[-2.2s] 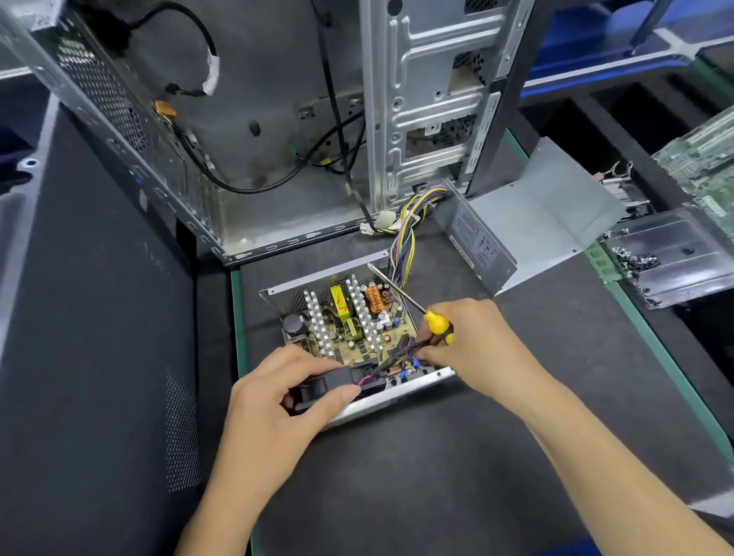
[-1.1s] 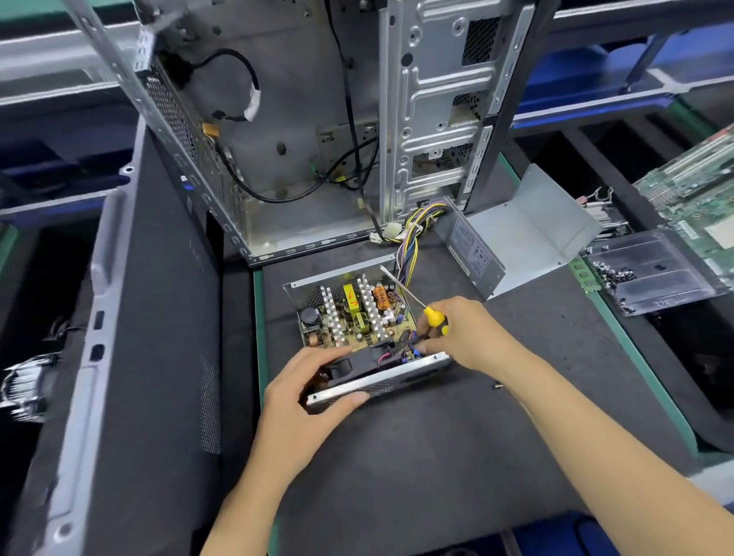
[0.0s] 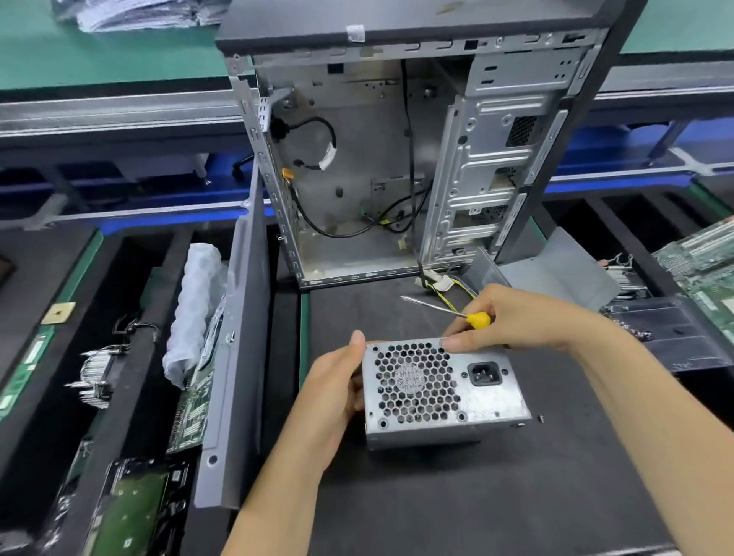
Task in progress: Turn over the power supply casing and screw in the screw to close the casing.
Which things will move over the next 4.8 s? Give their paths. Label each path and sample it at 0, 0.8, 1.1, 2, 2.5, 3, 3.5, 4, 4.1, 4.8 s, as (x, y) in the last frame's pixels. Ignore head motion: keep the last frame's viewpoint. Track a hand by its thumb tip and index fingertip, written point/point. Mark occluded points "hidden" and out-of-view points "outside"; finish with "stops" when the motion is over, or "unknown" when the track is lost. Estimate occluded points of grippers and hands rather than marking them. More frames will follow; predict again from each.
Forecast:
grey power supply unit with fan grille: (442, 390) (423, 371) (417, 370) (421, 382) (419, 378) (419, 374) (419, 374) (417, 368) (417, 368) (426, 376)
yellow-handled screwdriver: (477, 320) (467, 296) (458, 294) (460, 306) (459, 301) (455, 297) (456, 294) (454, 290) (454, 291) (459, 294)
left hand: (361, 335)/(398, 351) (365, 316)/(382, 311) (359, 323)/(374, 312) (344, 340)/(378, 334) (345, 335)/(378, 330) (342, 330)/(376, 331) (344, 330)/(378, 334) (343, 322)/(378, 327) (344, 323)/(379, 326) (348, 337)/(385, 337)
right hand: (440, 344)/(440, 346) (425, 334)/(435, 332) (417, 330)/(425, 328) (424, 344)/(426, 342) (422, 340)/(427, 336) (418, 332)/(426, 330) (420, 330)/(424, 328) (420, 329)/(425, 325) (419, 328)/(424, 326) (426, 335)/(430, 332)

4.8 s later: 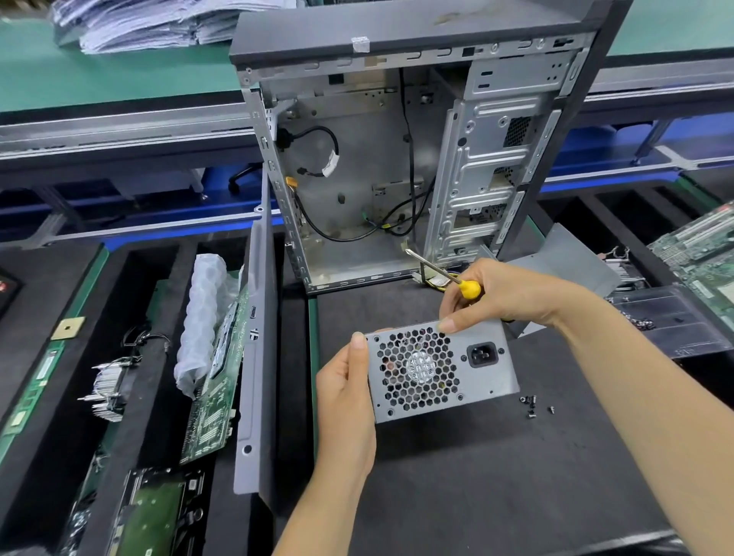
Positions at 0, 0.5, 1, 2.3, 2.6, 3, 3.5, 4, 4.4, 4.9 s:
grey power supply unit with fan grille: (440, 368) (440, 366) (442, 368) (440, 380) (443, 376) (441, 384) (441, 382) (443, 380) stops
yellow-handled screwdriver: (468, 288) (467, 287) (537, 285) (423, 325) (401, 348) (393, 317) (386, 314) (388, 359) (395, 364) (406, 335)
left hand: (363, 334)/(398, 333) (360, 328)/(394, 329) (366, 332)/(395, 331) (367, 335)/(399, 348) (365, 339)/(395, 348) (367, 340)/(396, 349) (367, 340)/(396, 346) (371, 338)/(395, 347) (370, 333)/(396, 351) (374, 336)/(396, 339)
right hand: (438, 328)/(442, 326) (441, 329)/(442, 326) (492, 293)/(496, 300) (387, 334)/(391, 336) (387, 346)/(383, 346) (368, 354)/(379, 345) (369, 352)/(378, 343) (419, 348)/(387, 350) (412, 345)/(388, 348) (377, 336)/(382, 332)

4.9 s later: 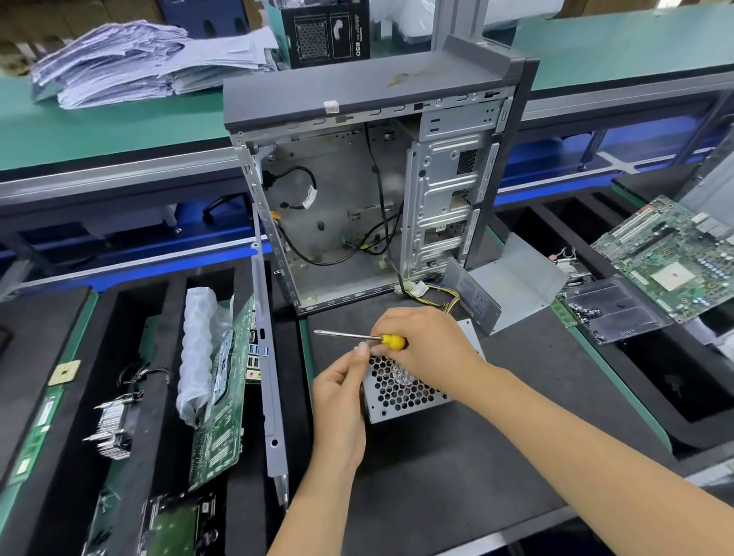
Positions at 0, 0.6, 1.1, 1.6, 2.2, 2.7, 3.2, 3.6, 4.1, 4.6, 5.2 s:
yellow-handled screwdriver: (391, 340) (426, 336) (419, 337) (384, 315) (379, 315) (376, 314) (381, 310) (384, 315) (395, 317) (381, 311) (381, 310)
small screw: (372, 347) (367, 343) (368, 345) (362, 344) (362, 342) stops
left hand: (364, 344)/(383, 345) (364, 340)/(385, 348) (363, 342)/(384, 350) (359, 338)/(384, 347) (358, 336)/(380, 347) (357, 333)/(380, 351) (358, 335)/(380, 354) (356, 331)/(347, 369) (356, 334)/(370, 366) (356, 334)/(349, 373) (356, 334)/(348, 376)
right hand: (367, 345)/(370, 341) (415, 330)/(425, 338) (423, 331)/(421, 333) (380, 285)/(389, 286) (372, 300)/(369, 289) (391, 278)/(387, 286) (398, 280)/(397, 283) (388, 288)/(379, 290) (391, 305)/(406, 305) (381, 283)/(394, 298) (387, 272)/(400, 287)

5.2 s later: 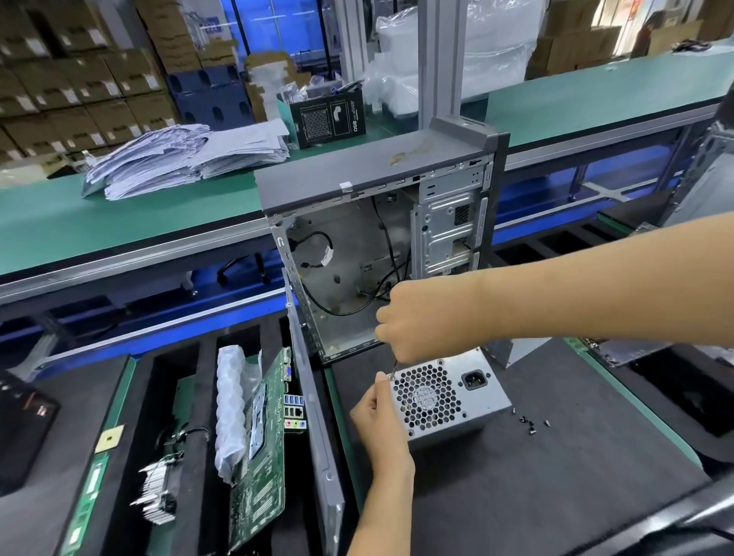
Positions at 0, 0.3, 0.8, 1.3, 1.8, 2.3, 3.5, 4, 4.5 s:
yellow-handled screwdriver: (406, 351) (409, 355) (446, 316) (517, 355) (534, 402) (507, 389) (453, 356) (441, 370) (448, 352)
left hand: (383, 375)/(380, 415) (379, 374)/(390, 404) (384, 374)/(395, 400) (389, 373)/(398, 397) (426, 366)/(426, 379) (426, 369)/(427, 379) (427, 366)/(416, 392) (423, 367)/(422, 392) (426, 363)/(409, 391)
right hand: (407, 318)/(420, 329) (411, 340)/(418, 347) (447, 314)/(455, 339) (514, 370)/(520, 372) (538, 419)/(542, 407) (506, 410)/(513, 403) (442, 370)/(439, 360) (454, 374)/(436, 364) (440, 368)/(438, 361)

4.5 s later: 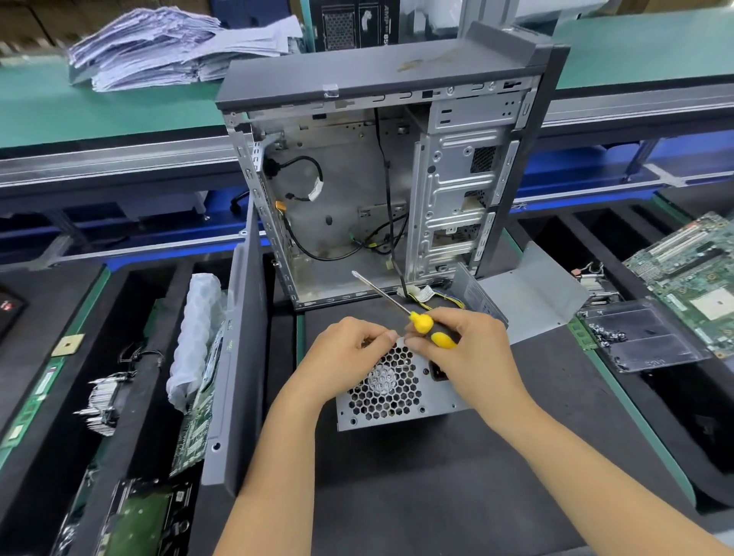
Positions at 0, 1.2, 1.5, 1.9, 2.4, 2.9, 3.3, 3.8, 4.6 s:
yellow-handled screwdriver: (421, 322) (408, 310) (413, 311) (465, 331) (466, 336) (447, 334) (455, 323) (434, 311) (443, 331)
left hand: (394, 331)/(366, 358) (401, 330)/(403, 355) (403, 332)/(407, 351) (401, 333)/(403, 348) (404, 333)/(408, 346) (402, 330)/(389, 355) (401, 327)/(381, 353) (401, 330)/(366, 352) (401, 335)/(372, 358)
right hand: (407, 339)/(406, 331) (396, 341)/(397, 327) (398, 340)/(412, 331) (459, 338)/(472, 328) (463, 331)/(464, 320) (443, 336)/(446, 302) (452, 296)/(465, 293) (432, 281)/(447, 278) (482, 300)/(480, 319)

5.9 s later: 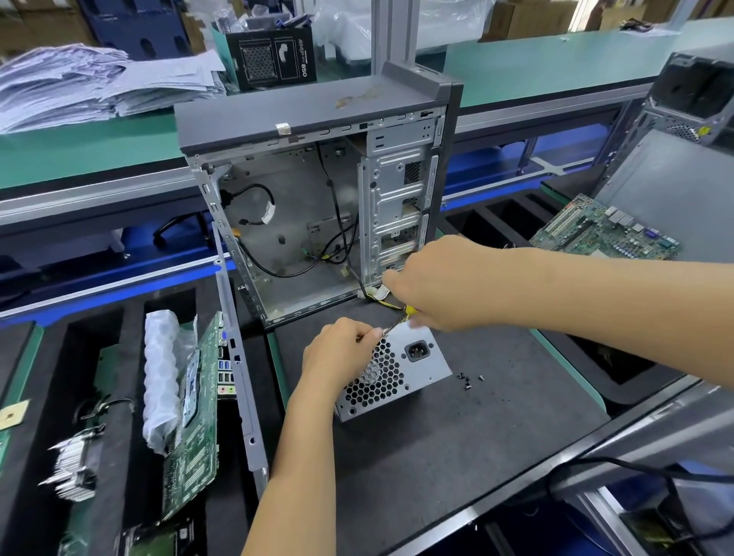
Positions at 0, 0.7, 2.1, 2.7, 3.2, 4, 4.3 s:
grey power supply unit with fan grille: (389, 369) (390, 370) (391, 379) (387, 397) (386, 406) stops
yellow-handled screwdriver: (411, 311) (409, 314) (444, 370) (463, 431) (482, 477) (483, 490) (483, 469)
small screw: (383, 335) (385, 335) (382, 348) (403, 387) (423, 433) (429, 435) (421, 431)
left hand: (374, 325)/(354, 348) (374, 326)/(354, 347) (371, 339)/(373, 346) (400, 397)/(401, 362) (419, 441)/(425, 421) (414, 438)/(420, 417) (413, 437)/(420, 417)
right hand: (416, 299)/(417, 282) (423, 292)/(406, 287) (434, 374)/(447, 370) (464, 450)/(478, 448) (480, 476)/(496, 503) (474, 469)/(466, 500) (480, 487)/(487, 483)

